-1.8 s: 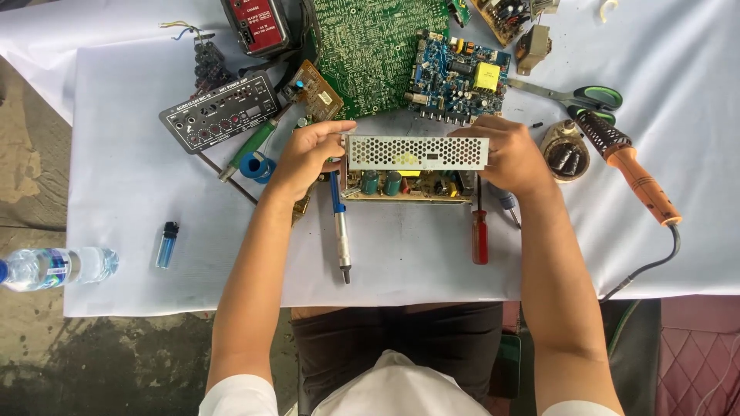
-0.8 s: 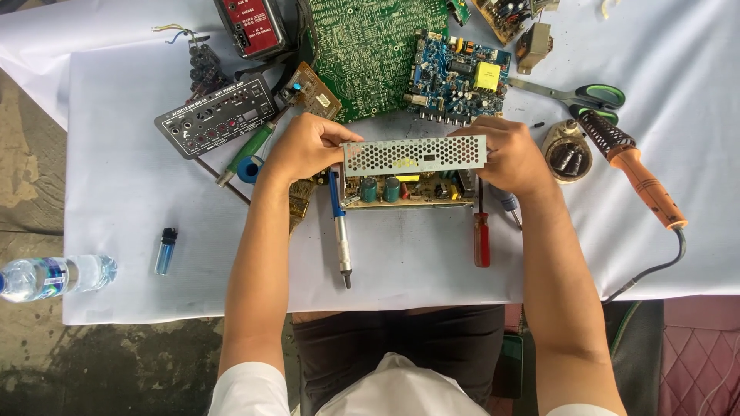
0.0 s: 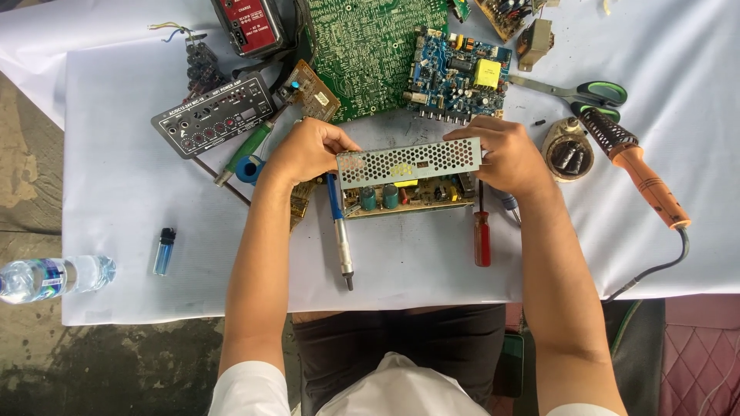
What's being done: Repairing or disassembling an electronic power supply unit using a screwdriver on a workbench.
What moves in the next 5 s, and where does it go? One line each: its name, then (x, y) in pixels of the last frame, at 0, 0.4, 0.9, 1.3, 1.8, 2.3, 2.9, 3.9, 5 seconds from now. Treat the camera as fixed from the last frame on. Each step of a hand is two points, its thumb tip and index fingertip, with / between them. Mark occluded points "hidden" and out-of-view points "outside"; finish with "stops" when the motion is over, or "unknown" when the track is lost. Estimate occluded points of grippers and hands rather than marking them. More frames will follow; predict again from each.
left hand: (361, 165)/(360, 148) (355, 162)/(355, 156) (360, 166)/(357, 156) (336, 173)/(355, 110) (370, 186)/(355, 116) (368, 207)/(365, 133) (369, 219)/(367, 135) (366, 230)/(365, 138) (423, 216)/(409, 129)
right hand: (455, 157)/(450, 138) (457, 153)/(449, 136) (462, 154)/(452, 139) (461, 155)/(454, 138) (464, 151)/(458, 139) (464, 159)/(453, 145) (479, 177)/(446, 146) (434, 210)/(422, 132) (428, 212)/(425, 122)

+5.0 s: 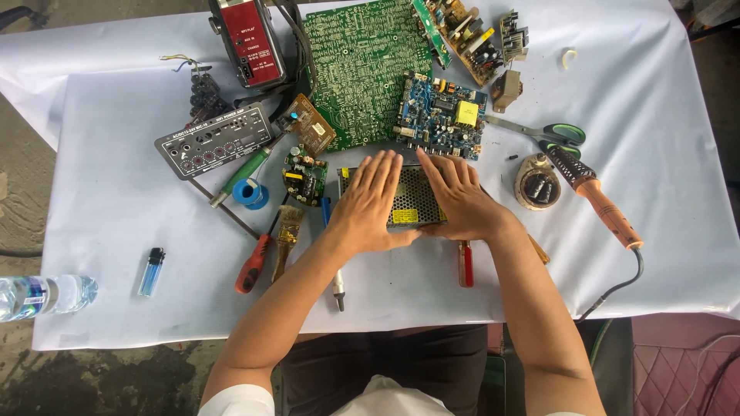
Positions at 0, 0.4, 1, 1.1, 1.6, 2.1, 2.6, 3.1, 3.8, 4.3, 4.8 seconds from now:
left hand: (414, 239)/(401, 160) (423, 230)/(405, 159) (410, 229)/(411, 166) stops
right hand: (417, 236)/(415, 154) (439, 245)/(452, 134) (483, 197)/(456, 166) (482, 200)/(457, 168) (446, 232)/(430, 151) (440, 224)/(424, 162) (435, 227)/(425, 161) (472, 204)/(470, 193) (459, 218)/(460, 215) (450, 219)/(453, 216) (444, 216)/(449, 216)

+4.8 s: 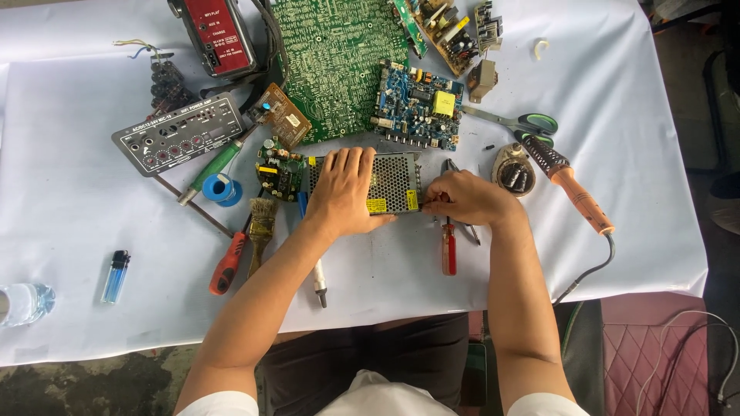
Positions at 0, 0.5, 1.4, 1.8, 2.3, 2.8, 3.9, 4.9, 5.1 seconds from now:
right hand: (424, 209)/(429, 208) (421, 210)/(431, 204) (424, 209)/(430, 209) (421, 208)/(433, 208) (431, 195)/(439, 193) (423, 223)/(426, 223) (430, 193)/(431, 189) (422, 213)/(431, 208) (421, 214)/(431, 208)

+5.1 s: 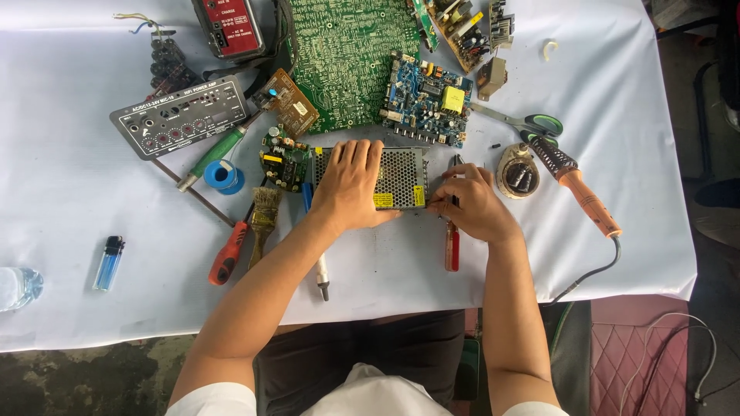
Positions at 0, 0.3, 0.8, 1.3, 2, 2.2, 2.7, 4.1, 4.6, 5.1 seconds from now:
right hand: (426, 209)/(436, 204) (426, 208)/(437, 203) (425, 207)/(436, 203) (427, 205)/(436, 202) (429, 215)/(435, 211) (427, 219)/(425, 215) (430, 211)/(435, 205) (434, 219)/(434, 213) (418, 217)/(422, 216) (461, 200)/(459, 192)

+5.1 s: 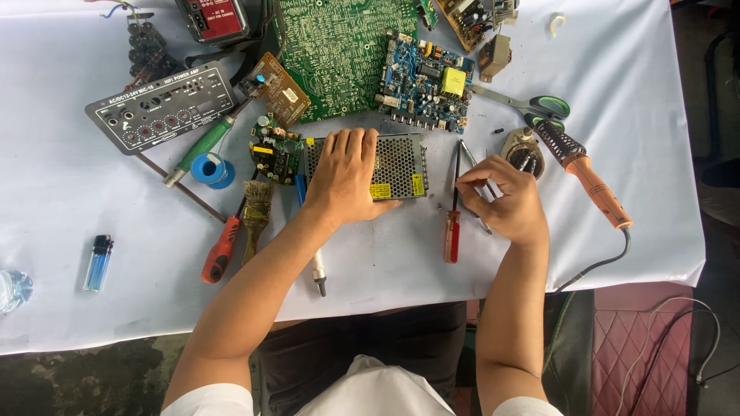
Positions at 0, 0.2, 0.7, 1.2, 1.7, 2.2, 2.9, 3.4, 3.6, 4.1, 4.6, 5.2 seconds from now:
right hand: (462, 190)/(460, 182) (448, 193)/(447, 186) (441, 202)/(437, 196) (437, 202)/(438, 197) (440, 202)/(440, 196) (445, 201)/(445, 197) (436, 199)/(439, 194) (428, 196)/(433, 194) stops

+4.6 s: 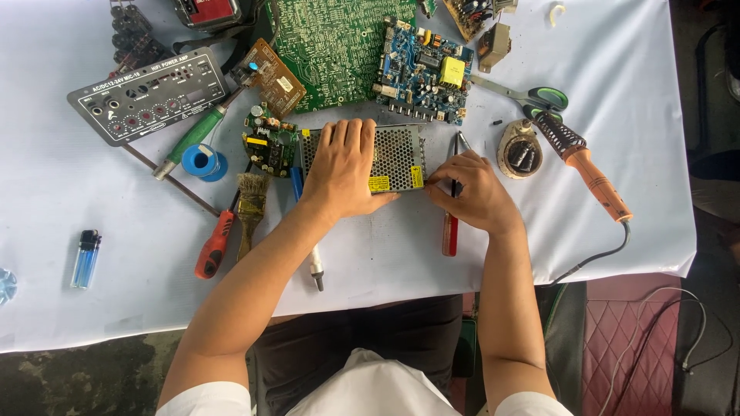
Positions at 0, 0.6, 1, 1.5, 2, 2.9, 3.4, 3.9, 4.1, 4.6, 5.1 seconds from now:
stubby blue-grey screwdriver: (467, 194) (467, 194) (467, 194) (467, 194) (467, 194) (442, 199) (443, 199) (441, 199) (444, 198) (456, 202) (465, 190)
right hand: (425, 190)/(427, 185) (425, 188)/(428, 185) (428, 186)/(428, 184) (427, 184)/(430, 184) (463, 175)/(464, 167) (427, 186)/(427, 188) (424, 191)/(426, 187) (427, 190)/(426, 188) (423, 191)/(427, 188) (428, 192)/(437, 183) (460, 202)/(482, 171)

